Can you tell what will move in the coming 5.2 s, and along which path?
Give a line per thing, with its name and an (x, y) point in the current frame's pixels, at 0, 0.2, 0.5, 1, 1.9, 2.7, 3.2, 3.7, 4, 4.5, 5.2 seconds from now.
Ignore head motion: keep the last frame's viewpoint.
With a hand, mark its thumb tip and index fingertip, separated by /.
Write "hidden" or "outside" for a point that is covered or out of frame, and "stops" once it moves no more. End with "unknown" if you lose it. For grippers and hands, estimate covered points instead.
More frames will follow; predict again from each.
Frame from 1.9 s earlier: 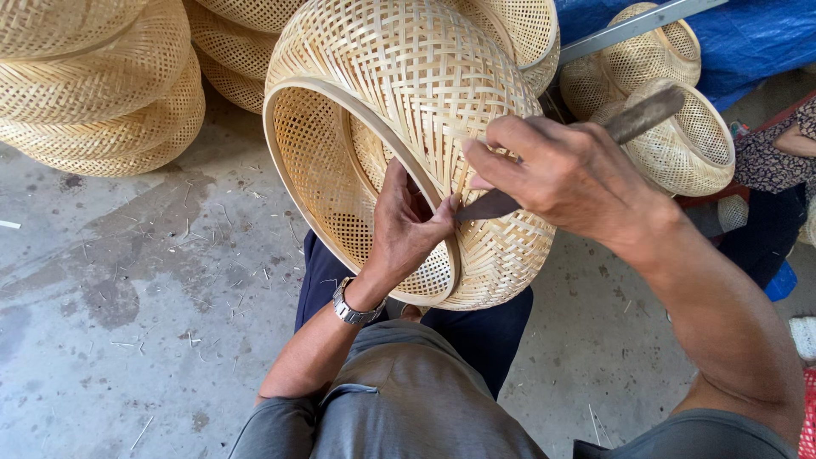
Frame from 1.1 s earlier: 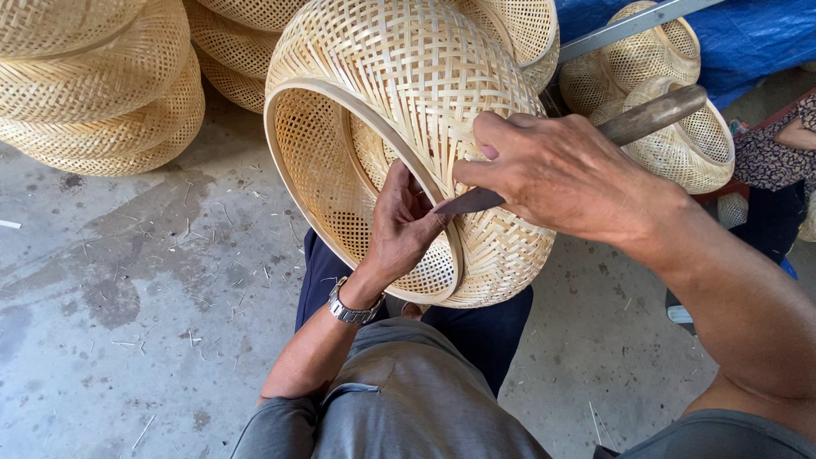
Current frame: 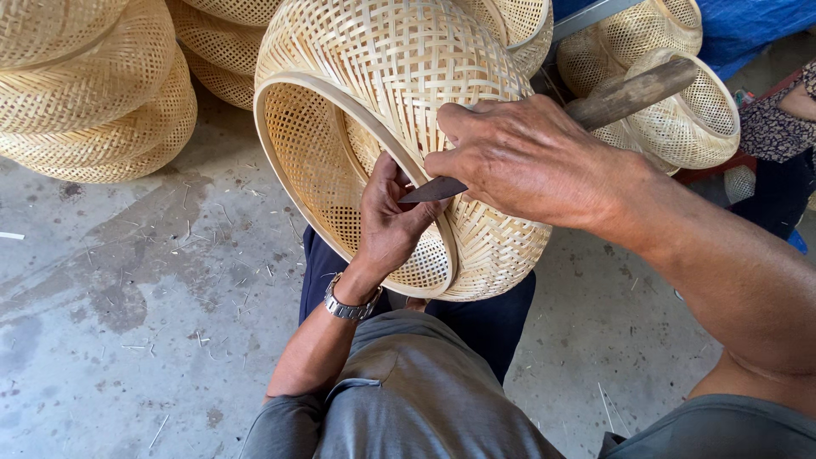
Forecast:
large woven bamboo lampshade: (402, 145) (403, 145) (405, 141) (397, 135) (405, 137) (413, 138) (369, 116) (359, 123) (361, 121) (375, 125) (371, 126)
knife with wooden handle: (555, 135) (558, 138) (550, 158) (538, 186) (544, 147) (516, 174) (502, 188) (493, 189) (496, 195) (500, 205) (506, 219)
left hand: (443, 197)/(426, 149) (441, 196)/(424, 145) (434, 193)/(424, 151) (430, 164)/(417, 138) (433, 159)/(410, 128) (370, 58)/(382, 50) (349, 89)/(357, 69) (347, 116)/(355, 104) (372, 137)/(377, 119) (297, 77)/(342, 74) (328, 20)/(348, 27)
right hand: (457, 182)/(449, 167) (460, 177)/(451, 165) (496, 149)/(528, 61) (491, 186)/(499, 137) (486, 148)/(520, 71) (492, 153)/(519, 112) (460, 169)/(485, 128) (447, 176)/(469, 134) (468, 161)/(516, 92) (456, 176)/(498, 93) (447, 215)/(451, 174)

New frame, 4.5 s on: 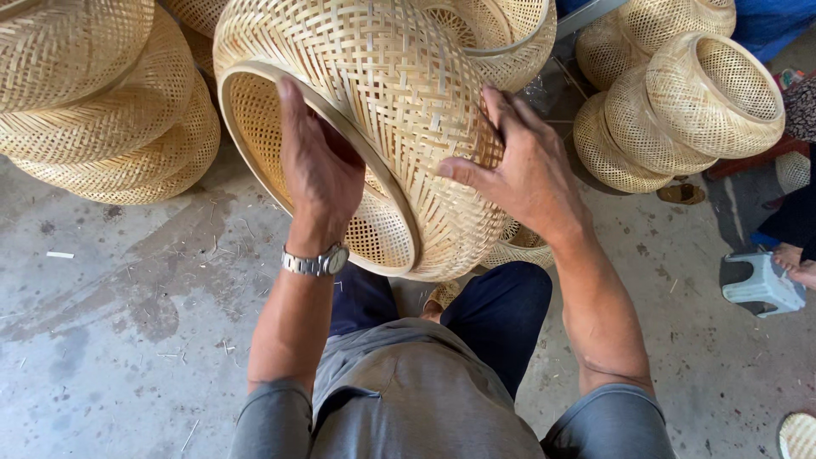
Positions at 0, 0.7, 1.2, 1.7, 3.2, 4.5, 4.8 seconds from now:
large woven bamboo lampshade: (363, 131) (360, 132) (357, 142) (359, 125) (369, 97) (382, 132) (390, 136)
knife with wooden handle: (492, 202) (498, 216) (477, 200) (523, 147) (515, 253) hidden (545, 169)
left hand: (286, 93)/(332, 86) (315, 37)/(336, 41) (331, 39)/(351, 39) (335, 59)/(357, 71) (379, 86)/(382, 84) (470, 194)/(475, 186) (314, 125)/(358, 135)
right hand: (444, 175)/(487, 90) (440, 214)/(439, 174) (432, 223)/(429, 179) (463, 163)/(483, 110) (489, 219)/(507, 189) (482, 166)/(513, 86) (483, 185)/(522, 111)

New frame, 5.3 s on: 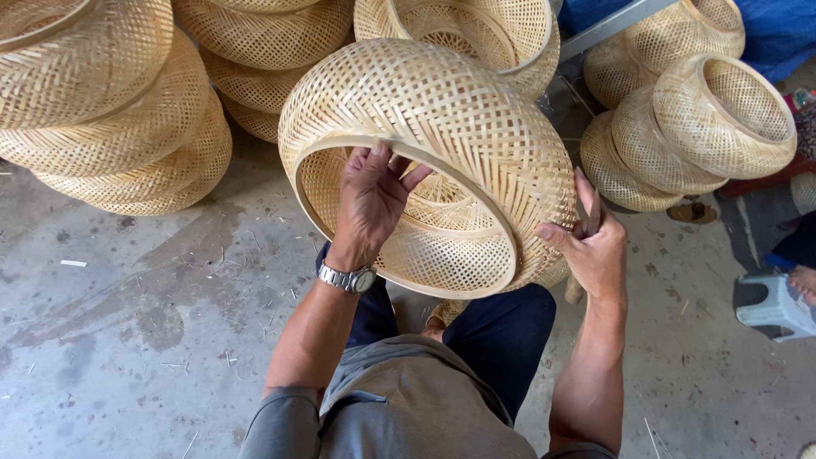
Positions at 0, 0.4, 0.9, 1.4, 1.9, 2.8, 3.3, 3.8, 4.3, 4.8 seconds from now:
large woven bamboo lampshade: (427, 167) (430, 160) (372, 146) (410, 148) (452, 160) (472, 139) (484, 126) (449, 138) (448, 140) (469, 140)
knife with wooden handle: (584, 245) (587, 247) (524, 265) (466, 336) (472, 340) (512, 295) (532, 273) (495, 263) (497, 262) (495, 274)
left hand: (379, 145)/(387, 132) (399, 136)/(406, 124) (438, 150)/(447, 140) (460, 142)/(469, 137) (471, 156)/(483, 149) (346, 167)/(375, 151) (346, 167)/(371, 155) (333, 152)/(368, 149) (326, 171)/(356, 169) (314, 188)/(336, 152)
right hand: (538, 225)/(573, 171) (547, 226)/(580, 176) (497, 231)/(520, 188) (458, 280)/(440, 281) (460, 271)/(432, 282) (582, 222)/(556, 195) (568, 209)/(549, 189) (521, 210)/(501, 197) (520, 217)/(493, 226) (531, 217)/(510, 202)

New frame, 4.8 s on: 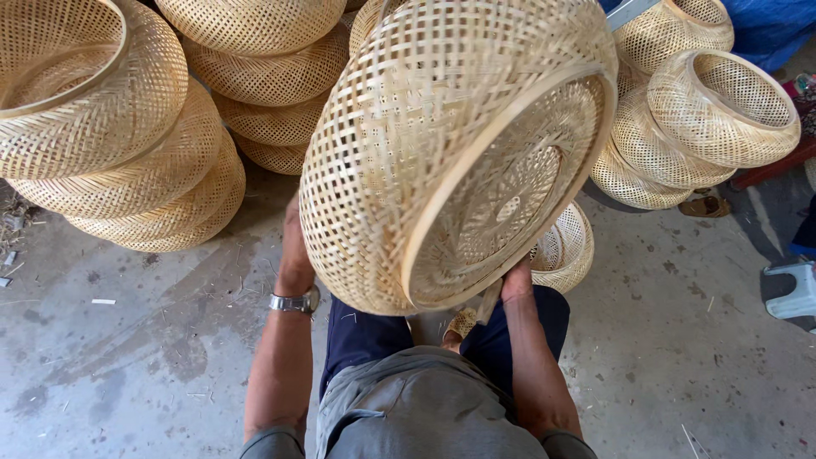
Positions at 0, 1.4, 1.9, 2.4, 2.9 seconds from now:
large woven bamboo lampshade: (459, 153) (391, 183) (368, 179) (343, 176) (337, 155)
knife with wooden handle: (497, 283) (522, 280) (514, 273) (493, 274) (504, 250)
left hand: (309, 206)/(330, 172) (179, 193)/(188, 142) (267, 188)/(233, 78) (208, 172)/(183, 85) (164, 173)/(145, 100)
right hand: (528, 225)/(508, 211) (511, 264)/(517, 240) (494, 268)/(505, 232) (483, 269)/(476, 246) (494, 254)/(489, 220)

